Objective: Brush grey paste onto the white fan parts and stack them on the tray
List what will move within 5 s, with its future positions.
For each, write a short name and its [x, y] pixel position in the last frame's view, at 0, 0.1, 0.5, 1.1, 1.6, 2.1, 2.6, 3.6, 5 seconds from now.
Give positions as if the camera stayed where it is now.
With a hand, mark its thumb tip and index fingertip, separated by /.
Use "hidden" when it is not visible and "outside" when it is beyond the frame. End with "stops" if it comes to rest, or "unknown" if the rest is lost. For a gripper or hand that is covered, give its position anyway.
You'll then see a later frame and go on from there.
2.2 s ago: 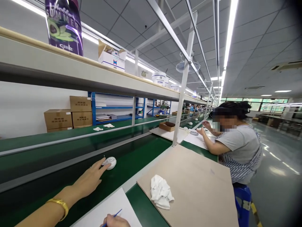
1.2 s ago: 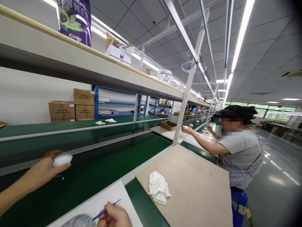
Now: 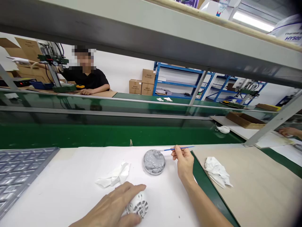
blue paste brush: [177, 149] [177, 150] [176, 150] [175, 151] [175, 151] [176, 152] [173, 158] [166, 173] hidden
round white fan part: [138, 205] [137, 201] [137, 197] [136, 192] [137, 191] [137, 190] [140, 186] [138, 188] [49, 170]
left hand: [136, 217]/[142, 188] [135, 207]/[141, 187] [134, 199]/[142, 182] [132, 208]/[137, 179] [137, 205]/[139, 181] [137, 203]/[139, 180] [143, 202]/[141, 177] [143, 204]/[139, 178] [75, 170]/[65, 155]
right hand: [177, 146]/[176, 148] [176, 147]/[175, 149] [174, 148]/[173, 149] [173, 148]/[171, 150] [175, 147]/[174, 152] [175, 148]/[175, 152] [174, 155]/[173, 158] [167, 172]/[165, 172] unknown

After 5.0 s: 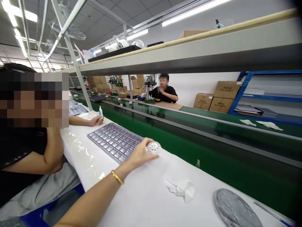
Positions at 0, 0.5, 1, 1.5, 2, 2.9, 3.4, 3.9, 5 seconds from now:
round white fan part: [153, 149] [124, 133] [128, 133] [132, 132] [137, 132] [137, 132] hidden hidden hidden
round white fan part: hidden hidden hidden hidden outside [245, 153] outside outside outside
left hand: [158, 156]/[154, 143] [127, 135]/[122, 130] [137, 128]/[133, 118] [234, 169]/[252, 166] [281, 184]/outside [191, 141]/[191, 138] outside outside/[218, 225] outside

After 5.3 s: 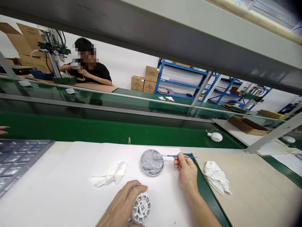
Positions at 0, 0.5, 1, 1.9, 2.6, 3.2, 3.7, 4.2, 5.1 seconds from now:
blue paste brush: [179, 156] [179, 157] [178, 156] [165, 171] [173, 169] [177, 163] [180, 159] [179, 161] [178, 158]
round white fan part: [141, 207] [140, 201] [137, 187] [134, 187] [135, 187] [23, 151] [8, 151] outside outside
left hand: [128, 224]/[145, 190] [135, 218]/[145, 186] [138, 199]/[138, 171] [140, 201]/[140, 174] [139, 201]/[139, 174] [37, 154]/[21, 144] unknown
right hand: [180, 152]/[179, 156] [179, 152]/[178, 158] [180, 152]/[179, 157] [167, 165]/[165, 172] [172, 164]/[171, 169] unknown

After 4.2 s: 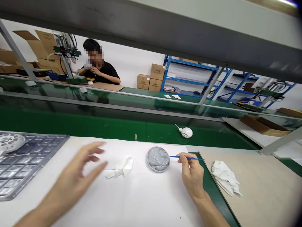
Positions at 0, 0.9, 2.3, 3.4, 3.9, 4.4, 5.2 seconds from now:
blue paste brush: [185, 158] [184, 155] [184, 154] hidden hidden [186, 156] [177, 162]
round white fan part: [187, 132] [187, 132] [187, 132] [152, 133] [143, 133] [127, 156] [137, 187]
left hand: [102, 162]/[101, 145] [145, 206]/[153, 202] [141, 208]/[153, 206] [158, 137]/[152, 127] [149, 139]/[143, 126] [135, 166]/[131, 138] [141, 202]/[141, 167]
right hand: [183, 157]/[180, 157] [185, 151]/[182, 154] [181, 150]/[181, 153] unknown

